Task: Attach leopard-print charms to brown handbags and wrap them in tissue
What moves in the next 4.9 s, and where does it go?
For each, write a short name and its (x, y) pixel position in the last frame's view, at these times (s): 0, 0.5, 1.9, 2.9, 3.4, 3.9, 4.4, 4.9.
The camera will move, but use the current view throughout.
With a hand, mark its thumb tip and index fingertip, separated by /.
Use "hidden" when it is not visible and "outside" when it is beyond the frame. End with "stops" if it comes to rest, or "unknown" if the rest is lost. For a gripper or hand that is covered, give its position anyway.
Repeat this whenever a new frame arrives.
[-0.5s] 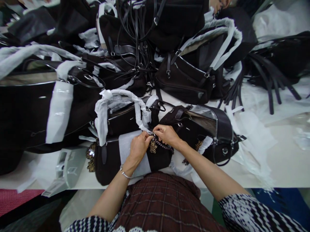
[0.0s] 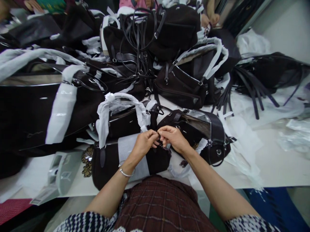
leopard-print charm with braided tassel: (159, 142) (154, 140) (150, 141) stops
left hand: (160, 135)/(160, 138) (155, 132)/(156, 134) (151, 132)/(151, 134) (149, 132)/(150, 135) (152, 132)/(152, 132) (151, 134)/(151, 138) (149, 133)/(150, 137) (149, 136)/(150, 132)
right hand: (159, 132)/(159, 133) (163, 133)/(164, 130) (156, 132)/(156, 132) (153, 133)/(152, 134) (154, 132)/(154, 132) (154, 133)/(153, 135) (153, 133)/(152, 135) (159, 134)/(158, 132)

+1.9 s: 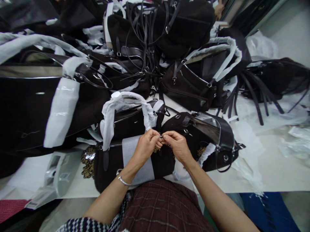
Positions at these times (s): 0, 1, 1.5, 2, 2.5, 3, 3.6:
leopard-print charm with braided tassel: (158, 146) (158, 146) (158, 147) (159, 145) (158, 144) (160, 143) (157, 156)
left hand: (160, 135)/(159, 138) (157, 135)/(158, 138) (160, 135)/(160, 136) (159, 138)/(159, 142) (157, 137)/(158, 140) (157, 140)/(158, 135) (101, 135)/(86, 123)
right hand: (165, 136)/(164, 135) (161, 137)/(160, 138) (163, 136)/(162, 136) (163, 137)/(161, 138) (161, 137)/(159, 138) (168, 139)/(166, 136) (134, 110)/(140, 96)

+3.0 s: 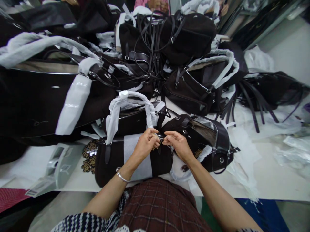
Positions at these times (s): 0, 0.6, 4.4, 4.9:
brown handbag with tissue band: (133, 157) (136, 155) (138, 161) (138, 161)
leopard-print charm with braided tassel: (159, 142) (156, 154) (156, 154) (163, 166)
left hand: (158, 137)/(158, 133) (107, 127)/(95, 116) (164, 187)/(157, 177) (170, 179)/(160, 167)
right hand: (167, 137)/(166, 134) (138, 108)/(145, 96) outside outside

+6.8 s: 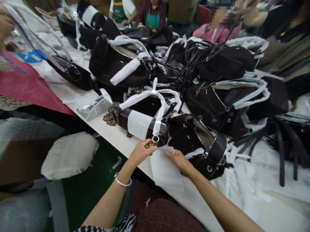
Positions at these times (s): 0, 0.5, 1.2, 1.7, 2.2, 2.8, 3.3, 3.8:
leopard-print charm with braided tassel: (150, 144) (151, 145) (155, 151) (152, 153) (148, 148) (146, 147) (151, 147) (150, 150)
white tissue sheet: (166, 168) (162, 155) (149, 147) (150, 147) (148, 147) (146, 159) (150, 162) (154, 163)
left hand: (157, 147)/(156, 146) (154, 145)/(154, 145) (143, 152)/(141, 152) (150, 160)/(149, 142) (143, 163)/(142, 140) (141, 159)/(145, 142) (144, 147)/(142, 151) (148, 152)/(145, 145)
right hand: (165, 152)/(162, 153) (161, 142)/(158, 144) (154, 139)/(155, 140) (151, 141)/(153, 140) (152, 140)/(154, 142) (148, 144)/(153, 143) (154, 145)/(157, 145) (150, 151)/(154, 147)

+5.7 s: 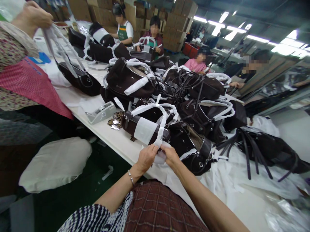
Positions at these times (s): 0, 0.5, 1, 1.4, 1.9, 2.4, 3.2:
white tissue sheet: (159, 155) (157, 151) (151, 152) (151, 153) (151, 157) (149, 154) (151, 160)
left hand: (155, 150)/(157, 151) (152, 154)/(153, 149) (150, 165)/(147, 151) (136, 160)/(138, 154) (159, 146)/(159, 148) (155, 144)/(156, 146) (153, 142)/(155, 148)
right hand: (159, 145)/(160, 145) (156, 143)/(158, 143) (156, 142)/(158, 141) (156, 142)/(158, 141) (157, 139)/(157, 141) (168, 152)/(164, 141) (157, 145)/(152, 144)

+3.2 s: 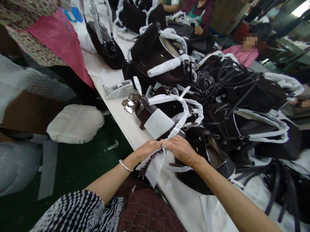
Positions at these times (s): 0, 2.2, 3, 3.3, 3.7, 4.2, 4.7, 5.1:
white tissue sheet: (155, 161) (159, 144) (159, 146) (160, 148) (160, 146) (160, 143) (161, 145) (158, 148)
thin white tissue strip: hidden (237, 202) (224, 200) (204, 182) (171, 153) (166, 138) (169, 140) (170, 149)
left hand: (163, 142)/(163, 149) (163, 142)/(159, 139) (163, 143)/(160, 139) (165, 144)/(162, 142) stops
right hand: (167, 147)/(161, 143) (239, 214)/(231, 206) (225, 202)/(218, 203) unknown

